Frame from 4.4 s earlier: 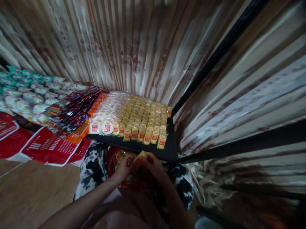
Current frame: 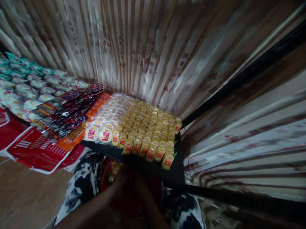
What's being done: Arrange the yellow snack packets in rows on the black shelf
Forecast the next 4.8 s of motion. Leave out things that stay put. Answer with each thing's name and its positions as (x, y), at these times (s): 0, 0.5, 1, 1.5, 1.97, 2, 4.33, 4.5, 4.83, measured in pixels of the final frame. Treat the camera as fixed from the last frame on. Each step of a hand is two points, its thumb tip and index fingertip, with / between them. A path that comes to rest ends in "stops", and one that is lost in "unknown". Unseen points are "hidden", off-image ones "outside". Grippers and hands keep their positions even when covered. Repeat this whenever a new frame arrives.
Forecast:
yellow snack packet: hidden (132, 181) (147, 173) (159, 164) (186, 128) (186, 128) (179, 132) stops
right hand: (136, 164)/(137, 163) (135, 185)/(134, 175) (150, 178)/(149, 169) (169, 172)/(170, 162) (174, 164)/(179, 157) (175, 165)/(179, 158) unknown

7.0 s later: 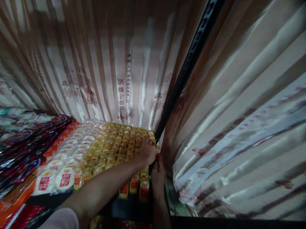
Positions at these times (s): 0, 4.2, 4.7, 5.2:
yellow snack packet: (157, 151) (149, 155) stops

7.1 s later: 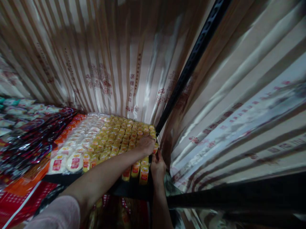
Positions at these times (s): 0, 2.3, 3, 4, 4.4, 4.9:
yellow snack packet: hidden hidden (107, 203) (161, 154) (159, 153) (154, 156)
left hand: (154, 147)/(156, 148) (108, 208)/(113, 209) (108, 210)/(107, 205) (159, 154)/(163, 148) (157, 153)/(160, 152) (152, 150)/(154, 150)
right hand: (155, 154)/(157, 149) (111, 216)/(113, 201) (110, 222)/(113, 201) (158, 169)/(162, 157) (155, 165)/(158, 157) (156, 162)/(157, 154)

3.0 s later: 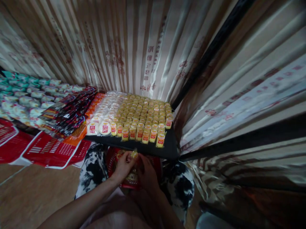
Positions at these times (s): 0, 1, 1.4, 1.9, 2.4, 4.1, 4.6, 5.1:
yellow snack packet: (133, 156) (179, 124) (175, 125) (171, 128) stops
left hand: (136, 158)/(134, 157) (178, 123)/(181, 119) (174, 125)/(177, 124) (170, 122)/(171, 123) (168, 129)/(172, 130) (130, 152)/(131, 153) unknown
right hand: (138, 166)/(138, 155) (177, 134)/(180, 126) (173, 133)/(174, 128) stops

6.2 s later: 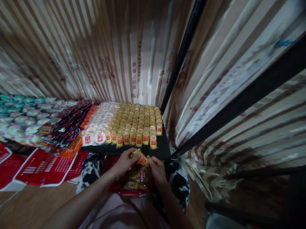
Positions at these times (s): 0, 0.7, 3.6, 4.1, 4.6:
yellow snack packet: (141, 158) (163, 128) (159, 133) stops
yellow snack packet: hidden hidden hidden (134, 167) (151, 151)
left hand: (142, 155)/(141, 154) (164, 125)/(165, 123) (122, 170)/(124, 164) (130, 166)/(131, 160) (147, 149)/(149, 145)
right hand: (148, 155)/(150, 165) (169, 139)/(169, 134) (126, 170)/(124, 167) (136, 169)/(132, 170) (159, 155)/(156, 150)

